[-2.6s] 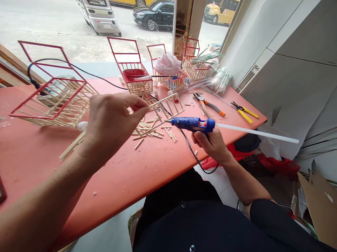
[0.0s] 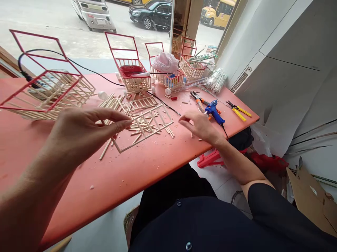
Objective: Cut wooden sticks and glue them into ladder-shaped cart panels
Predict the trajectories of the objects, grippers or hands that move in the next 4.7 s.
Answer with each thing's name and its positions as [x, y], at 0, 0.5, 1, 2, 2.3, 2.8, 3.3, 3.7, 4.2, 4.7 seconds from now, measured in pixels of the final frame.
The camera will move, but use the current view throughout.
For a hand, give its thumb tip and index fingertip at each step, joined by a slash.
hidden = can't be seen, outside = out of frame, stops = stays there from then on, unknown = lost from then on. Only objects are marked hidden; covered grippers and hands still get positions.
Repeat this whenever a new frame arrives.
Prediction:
ladder-shaped wooden panel: [142, 128] [148, 150] [153, 145] [154, 146] [153, 146] [150, 148] [156, 144] [158, 144] [158, 146] [156, 148]
short wooden stick: hidden hidden hidden [150, 140] [151, 139] [150, 139] [155, 136] [168, 131] [174, 130] [156, 136]
left hand: [131, 123]/[128, 121] [141, 142]/[141, 146] [144, 141]/[145, 142] [144, 140]/[147, 139] [144, 140]/[149, 138] [142, 138]/[148, 137] [142, 141]/[148, 139] [142, 144]/[148, 143] [145, 144]/[147, 146] [155, 141]/[153, 136]
right hand: [181, 120]/[180, 123] [165, 128]/[167, 126] [177, 115]/[179, 120] [150, 141]/[153, 143] [152, 141]/[155, 142] [152, 141]/[155, 143] [154, 136]/[160, 140] [166, 129]/[170, 134] [171, 127]/[176, 132] [157, 134]/[163, 137]

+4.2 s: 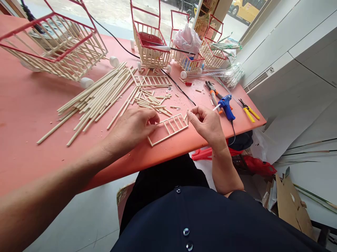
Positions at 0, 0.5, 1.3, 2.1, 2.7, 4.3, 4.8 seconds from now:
blue hot glue gun: [225, 104] [225, 104] [224, 105] [231, 98] [205, 109] stops
short wooden stick: [187, 116] [171, 118] [166, 114] [165, 109] stops
left hand: [156, 124]/[157, 127] [171, 122]/[168, 117] [169, 119]/[165, 117] [168, 114]/[164, 113] [169, 115]/[166, 114] [173, 114]/[165, 114] [173, 113]/[167, 114]
right hand: [186, 113]/[189, 119] [172, 116]/[176, 121] [228, 113]/[231, 107] [231, 104]/[217, 110] [206, 119]/[200, 129] [204, 118]/[205, 130] unknown

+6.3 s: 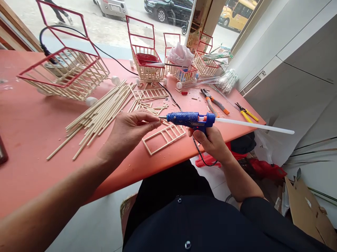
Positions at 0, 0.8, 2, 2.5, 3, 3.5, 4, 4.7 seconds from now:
blue hot glue gun: [194, 120] [197, 121] [199, 118] [198, 128] [195, 128] [193, 127] stops
short wooden stick: [160, 120] [158, 117] [147, 111] [153, 117] [151, 119] [148, 119] [147, 119] [145, 120]
left hand: [164, 123]/[161, 122] [160, 121]/[160, 120] [152, 107]/[148, 111] [152, 111]/[148, 118] [153, 110]/[146, 119] [150, 111]/[143, 120] [142, 117]/[140, 120] [140, 119]/[139, 121]
right hand: [193, 130]/[188, 133] [194, 131]/[191, 133] [194, 129]/[186, 128] [195, 139]/[185, 139] [192, 139]/[187, 140] [189, 139]/[185, 139] [186, 139]/[185, 139] [185, 140]/[184, 140]

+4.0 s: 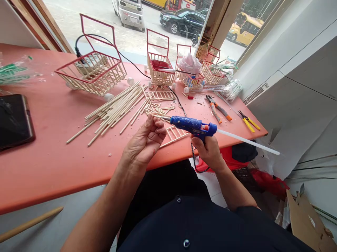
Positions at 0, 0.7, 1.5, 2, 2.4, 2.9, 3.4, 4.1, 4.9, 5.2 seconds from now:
blue hot glue gun: [196, 127] [195, 128] [194, 128] [194, 130] [192, 131] [191, 133] [193, 134] stops
short wooden stick: [156, 117] [154, 118] [153, 118] [152, 118] [152, 118] [153, 118] [154, 119] [153, 119] [152, 124] [153, 121]
left hand: [152, 115]/[151, 116] [150, 117]/[149, 117] [150, 116]/[147, 119] [153, 112]/[149, 117] [152, 112]/[148, 118] [153, 117]/[150, 119] [152, 119]/[149, 121] [153, 122]/[150, 121] [156, 125]/[152, 123] [151, 122]/[148, 124]
right hand: [190, 136]/[189, 138] [189, 138]/[188, 139] [188, 139]/[188, 140] [187, 139]/[187, 139] [186, 141]/[185, 137] [184, 141]/[186, 138] [185, 142]/[185, 140] [185, 144]/[179, 141] unknown

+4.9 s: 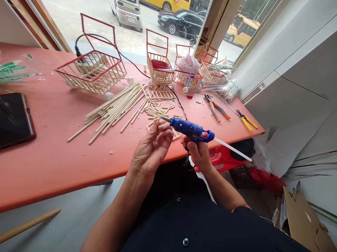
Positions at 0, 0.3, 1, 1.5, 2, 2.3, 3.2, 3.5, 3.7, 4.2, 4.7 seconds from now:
blue hot glue gun: [195, 132] [195, 132] [225, 111] stops
ladder-shaped wooden panel: [175, 135] [175, 135] [175, 135] [175, 135] [175, 135] [175, 135] [175, 135] [170, 132] [171, 130] [170, 123] [172, 120]
short wooden stick: [153, 122] [154, 119] [146, 114] [159, 119] [173, 121] [172, 118] [173, 117] [173, 127] [171, 130] [167, 125] [165, 123]
left hand: [157, 123]/[153, 121] [152, 120]/[149, 121] [150, 107]/[144, 120] [163, 113]/[156, 122] [176, 120]/[172, 121] [181, 118]/[170, 119] [158, 127]/[156, 130] [156, 129]/[155, 134] [156, 126]/[157, 130] [158, 118]/[162, 123] [157, 119]/[162, 124]

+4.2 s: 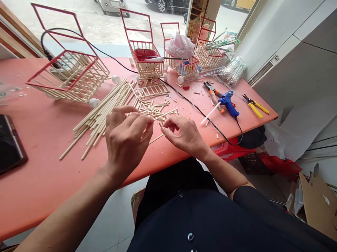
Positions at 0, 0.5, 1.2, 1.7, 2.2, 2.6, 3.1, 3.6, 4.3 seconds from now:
ladder-shaped wooden panel: [161, 127] [161, 125] [160, 124] [158, 122] [158, 119] [161, 120] [169, 113] [166, 118] [165, 120]
short wooden stick: [161, 127] [158, 125] [157, 124] [156, 123] [153, 122] [156, 123] [163, 115] [160, 120] [159, 122]
left hand: [149, 121]/[154, 126] [147, 123]/[154, 127] [149, 121]/[154, 129] [147, 117]/[150, 130] [138, 111]/[141, 117] [144, 111]/[147, 117] [159, 116]/[154, 116] [168, 125]/[161, 129] [169, 126]/[160, 129]
right hand: [162, 128]/[166, 132] [159, 126]/[162, 130] [157, 125]/[163, 129] [151, 123]/[160, 128] [181, 100]/[181, 103] [178, 109]/[178, 120] [185, 104]/[183, 116] [182, 107]/[180, 119] [181, 109]/[180, 120]

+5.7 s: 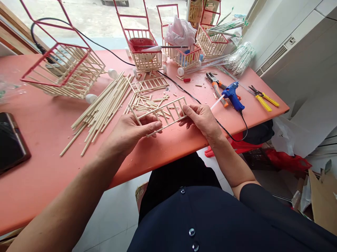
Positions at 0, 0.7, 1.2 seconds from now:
ladder-shaped wooden panel: [161, 116] [163, 116] [169, 136]
short wooden stick: [158, 119] [159, 119] [165, 140]
left hand: [170, 127]/[161, 125] [164, 120]/[156, 116] [156, 130]/[154, 127]
right hand: [179, 102]/[180, 115] [181, 103]/[181, 117] [180, 123]/[192, 137]

